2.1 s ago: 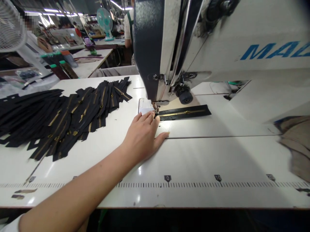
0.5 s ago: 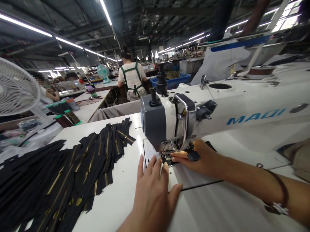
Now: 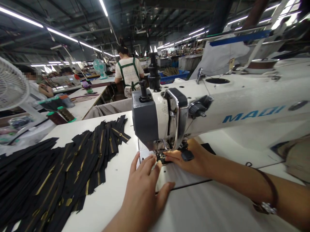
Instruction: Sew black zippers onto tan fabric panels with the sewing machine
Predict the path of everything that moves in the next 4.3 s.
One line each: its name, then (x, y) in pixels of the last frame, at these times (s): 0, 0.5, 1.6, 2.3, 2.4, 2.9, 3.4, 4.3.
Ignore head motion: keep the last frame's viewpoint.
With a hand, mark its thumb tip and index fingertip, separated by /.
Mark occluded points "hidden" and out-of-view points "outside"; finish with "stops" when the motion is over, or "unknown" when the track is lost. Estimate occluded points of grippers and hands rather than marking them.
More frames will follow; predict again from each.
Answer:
black zipper with gold teeth: (186, 153) (183, 153) (186, 150) (179, 151) (190, 169) (178, 205) (172, 195) (168, 171)
tan fabric panel: hidden hidden hidden hidden (200, 139) (219, 187) (212, 181) (233, 185)
metal thread snips: hidden hidden hidden hidden (188, 153) (175, 182) (173, 177) hidden
left hand: (171, 183)/(166, 168) (170, 182)/(166, 167) (172, 178)/(164, 163) (157, 172)/(161, 164) (158, 174)/(162, 166) (167, 178)/(165, 172) (160, 174)/(164, 168) (168, 182)/(169, 184)
right hand: (167, 154)/(167, 156) (164, 155)/(168, 157) (164, 150)/(168, 153) (179, 146)/(180, 152) (182, 154)/(180, 160) (180, 178)/(163, 171) (176, 176)/(162, 170) (181, 174)/(178, 179)

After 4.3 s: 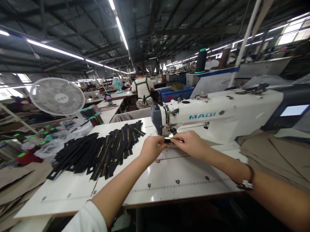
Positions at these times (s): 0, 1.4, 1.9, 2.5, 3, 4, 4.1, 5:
black zipper with gold teeth: (167, 140) (168, 149) (166, 148) (168, 147) (168, 147) (167, 144) stops
tan fabric panel: (194, 143) (192, 146) (189, 141) (188, 138) (188, 138) (187, 140) (187, 139) (186, 135)
metal thread snips: hidden (177, 161) (172, 152) hidden hidden (178, 160) (178, 160) (172, 149)
left hand: (167, 145)/(167, 146) (168, 161)/(169, 153) (165, 153)/(167, 147) (164, 152)/(167, 151) (164, 151)/(168, 148) (165, 154)/(169, 155) (166, 154)/(169, 155) (162, 144)/(164, 147)
right hand: (172, 139)/(172, 144) (173, 158)/(168, 153) (171, 149)/(165, 146) (170, 142)/(167, 146) (170, 142)/(168, 145) (175, 155)/(169, 154) (175, 155)/(170, 154) (170, 144)/(168, 147)

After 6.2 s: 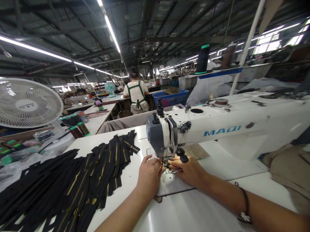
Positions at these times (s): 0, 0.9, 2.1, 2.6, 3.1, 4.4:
black zipper with gold teeth: (166, 163) (187, 160) (186, 160) (183, 159) (183, 160) hidden
tan fabric panel: (194, 152) (218, 221) (216, 212) (209, 203) (209, 201) hidden
left hand: (162, 165)/(164, 168) (171, 181)/(170, 173) (172, 181)/(172, 178) (170, 176)/(170, 174) (170, 177)/(170, 175) outside
right hand: (174, 165)/(172, 169) (181, 171)/(177, 166) (172, 164)/(170, 163) (170, 159)/(174, 162) (171, 159)/(175, 164) unknown

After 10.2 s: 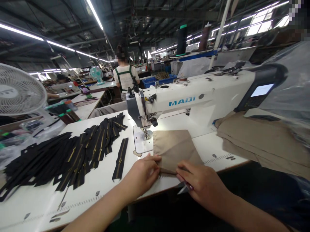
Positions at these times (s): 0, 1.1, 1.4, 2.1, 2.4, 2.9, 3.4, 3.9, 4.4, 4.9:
tan fabric panel: (175, 151) (175, 152) (175, 153) (187, 149) (188, 149) (187, 151) (188, 150) (176, 152) stops
black zipper with gold teeth: (120, 159) (120, 159) (120, 159) (120, 159) (120, 159) (120, 159) (120, 159) (120, 181) (130, 192) (154, 158)
metal thread snips: (185, 188) (213, 164) (208, 165) (195, 201) (192, 208) (191, 140) (174, 157) (163, 159) stops
left hand: (158, 170)/(163, 175) (155, 166)/(154, 170) (155, 166)/(154, 171) (161, 153)/(162, 147) (179, 161)/(165, 140) (180, 169)/(163, 139) (179, 174)/(163, 139) (126, 224)/(128, 163) (122, 194)/(136, 177) (148, 147)/(152, 144)
right hand: (182, 175)/(178, 176) (199, 162)/(207, 168) (201, 165)/(207, 169) (200, 189)/(182, 172) (192, 191)/(177, 177) (190, 136)/(182, 130) (170, 156)/(159, 143) (162, 158)/(151, 148) (165, 156)/(151, 150) (164, 159)/(149, 149)

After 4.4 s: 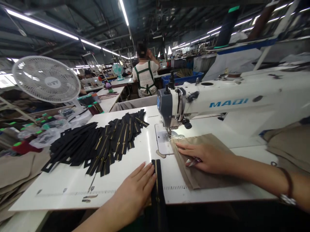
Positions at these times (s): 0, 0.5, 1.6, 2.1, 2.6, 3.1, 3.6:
tan fabric panel: (206, 160) (209, 160) (206, 154) (209, 159) stops
black zipper with gold teeth: (158, 192) (183, 164) (178, 161) (182, 164) stops
left hand: (146, 191)/(160, 177) (174, 147)/(178, 145) (179, 151)/(178, 142) (176, 155)/(180, 144) (190, 180)/(180, 146) (190, 182)/(181, 146) (189, 183)/(181, 147)
right hand: (192, 161)/(176, 151) (191, 164)/(174, 150) (189, 161)/(176, 148) (192, 162)/(177, 150) (189, 168)/(178, 150) stops

